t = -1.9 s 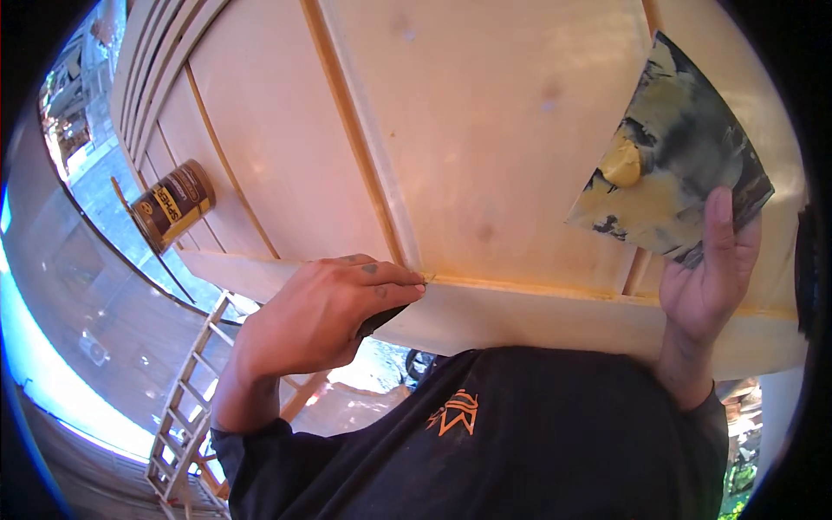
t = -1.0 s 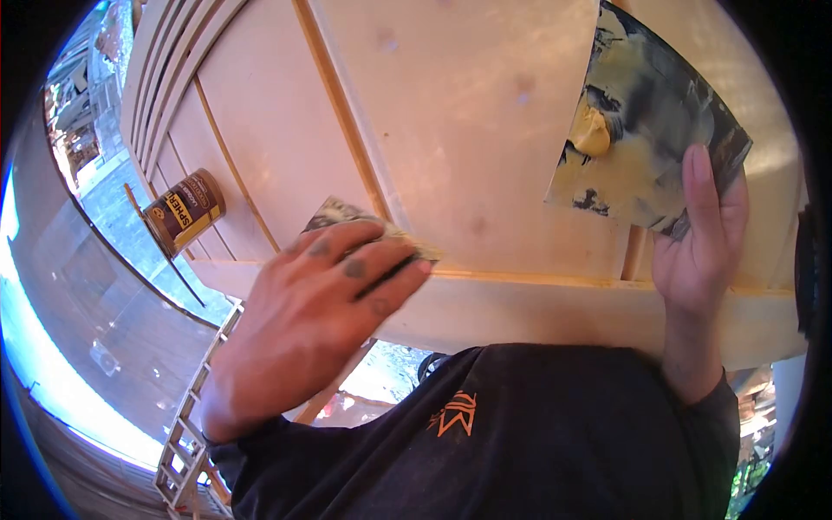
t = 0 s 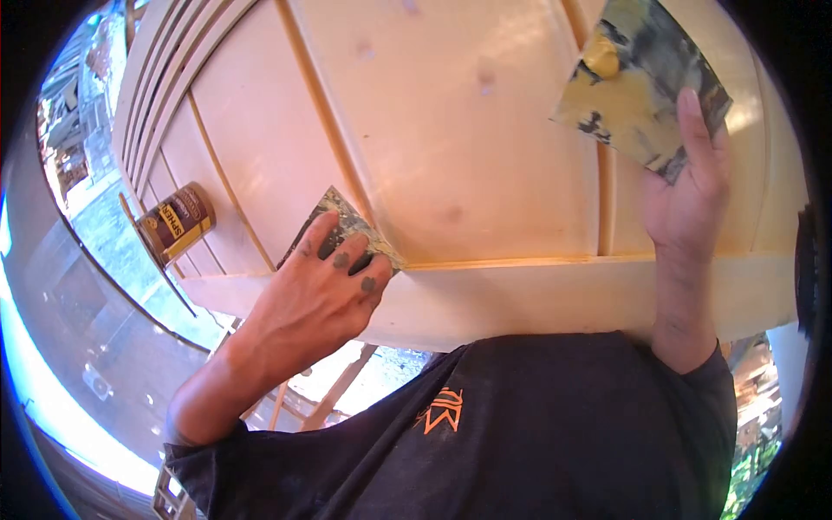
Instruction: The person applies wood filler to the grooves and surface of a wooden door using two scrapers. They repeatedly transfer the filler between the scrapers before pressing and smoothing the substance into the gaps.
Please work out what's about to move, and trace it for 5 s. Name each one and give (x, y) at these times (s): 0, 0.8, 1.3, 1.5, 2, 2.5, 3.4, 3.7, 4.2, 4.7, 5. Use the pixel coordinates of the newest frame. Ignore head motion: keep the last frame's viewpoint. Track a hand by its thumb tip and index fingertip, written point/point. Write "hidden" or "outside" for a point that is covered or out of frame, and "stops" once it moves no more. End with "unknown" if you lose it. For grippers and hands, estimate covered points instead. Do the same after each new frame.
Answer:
small metal scraper: (338, 239) (420, 193) (446, 247) (370, 187) (269, 253) (281, 252) (289, 255) (289, 257) (285, 257) (288, 256) (286, 263)
large filler-smeared metal scraper: (640, 88) (582, 127) (591, 129) (595, 129) (596, 122) (672, 143) (714, 139) (722, 146) (736, 132) hidden hidden
left hand: (366, 293)/(381, 276) (396, 242)/(433, 203) (465, 282)/(496, 309) (375, 217)/(396, 192) (284, 265)/(273, 243) (294, 264)/(279, 247) (296, 263)/(286, 244) (297, 263)/(285, 244) (291, 262)/(280, 244) (295, 263)/(284, 243) (294, 262)/(271, 250)
right hand: (691, 99)/(676, 72) (632, 115)/(599, 84) unknown

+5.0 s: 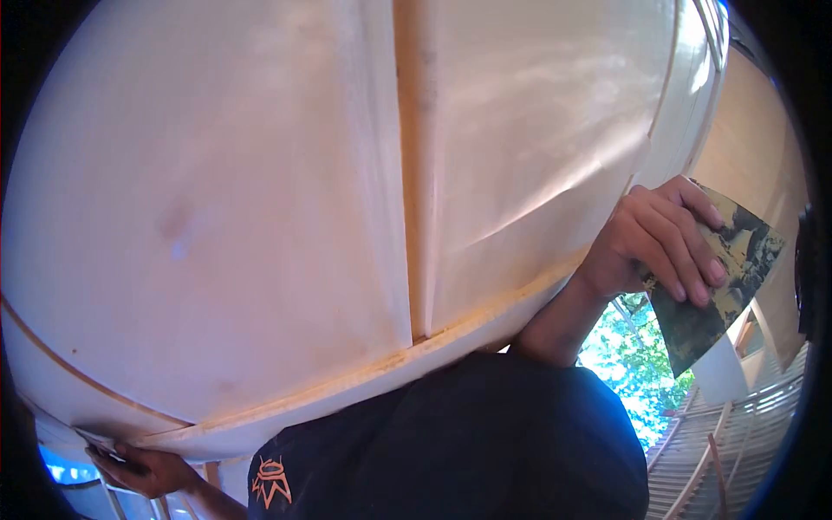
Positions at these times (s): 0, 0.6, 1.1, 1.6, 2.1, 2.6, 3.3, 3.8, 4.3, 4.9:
small metal scraper: (108, 448) (105, 452) (106, 453) (106, 448) (105, 445) outside outside outside outside outside
large filler-smeared metal scraper: (712, 273) (711, 272) (710, 329) (656, 353) (360, 420) (438, 497) (429, 499) (419, 499) (429, 487) (412, 499)
left hand: (111, 441)/(89, 445) (114, 440)/(90, 444) (114, 441)/(90, 438) (116, 441)/(92, 440) (124, 451)/(95, 440) outside outside outside outside outside
right hand: (718, 234)/(722, 216) (714, 232)/(717, 218) (707, 275)/(713, 283) (658, 307)/(654, 347) (449, 426)/(385, 346) (492, 493)/(471, 475) (479, 493)/(464, 482) (470, 498)/(451, 485) (482, 488)/(462, 470) (463, 502)/(443, 483)

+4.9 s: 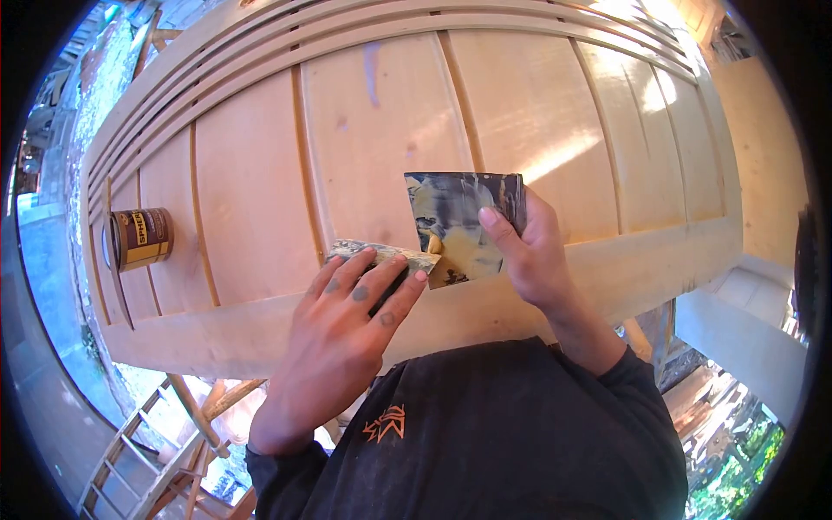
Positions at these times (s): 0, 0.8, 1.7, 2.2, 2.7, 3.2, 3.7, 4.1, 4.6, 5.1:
small metal scraper: (381, 269) (447, 245) (441, 227) (443, 248) (477, 246) (489, 239) (503, 209) (515, 183) (507, 212) (508, 239)
large filler-smeared metal scraper: (463, 222) (526, 174) (522, 183) (530, 186) (574, 152) stops
left hand: (369, 308)/(417, 277) (398, 289)/(442, 244) (434, 261)/(460, 242) (455, 295)/(488, 252) (489, 274)/(510, 241) (504, 263)/(518, 245) (505, 224)/(518, 216) (534, 220)/(544, 191) (518, 252)/(533, 217) (523, 269)/(535, 241)
right hand: (485, 209)/(476, 202) (544, 164)/(531, 159) (541, 165)/(521, 162) (548, 178)/(536, 172) (600, 155)/(592, 141) (590, 155)/(586, 144) stops

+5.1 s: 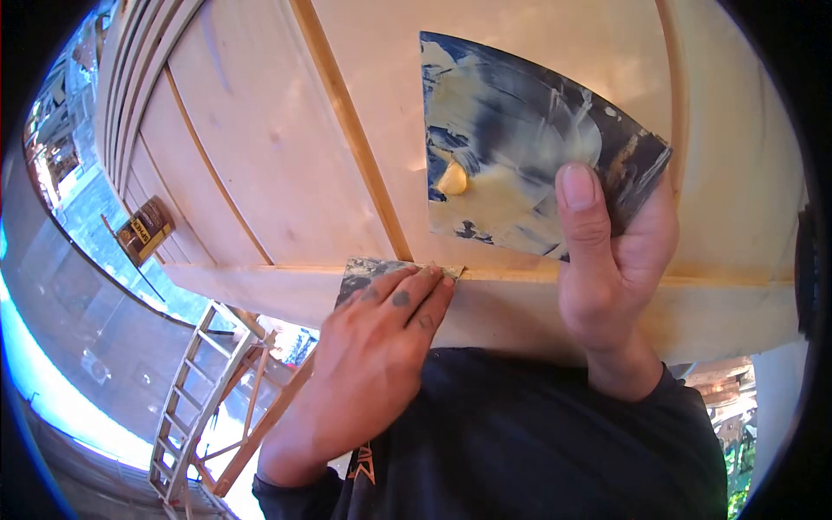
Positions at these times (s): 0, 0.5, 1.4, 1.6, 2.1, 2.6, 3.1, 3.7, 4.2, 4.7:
small metal scraper: (394, 281) (426, 292) (380, 283) (379, 312) (355, 223) (367, 242) (424, 292) (421, 262) (419, 234) (350, 240)
large filler-smeared metal scraper: (533, 149) (567, 128) (545, 142) (562, 133) (556, 141) (583, 124) (624, 128) (641, 118) (643, 130) (635, 126)
left hand: (403, 331)/(448, 282) (377, 309)/(435, 289) (384, 331)/(433, 286) (343, 316)/(396, 309) (372, 274)/(417, 237) (369, 297)/(428, 262) (437, 338)/(477, 286) (386, 339)/(447, 319) (453, 328)/(471, 298) (377, 331)/(369, 312)
right hand: (578, 180)/(569, 130) (613, 159)/(609, 113) (596, 172)/(587, 125) (618, 159)/(610, 122) (596, 164)/(587, 125) (629, 160)/(623, 121) (671, 174)/(666, 143) (701, 158)/(697, 114) (707, 166)/(701, 124) (701, 159)/(692, 116)

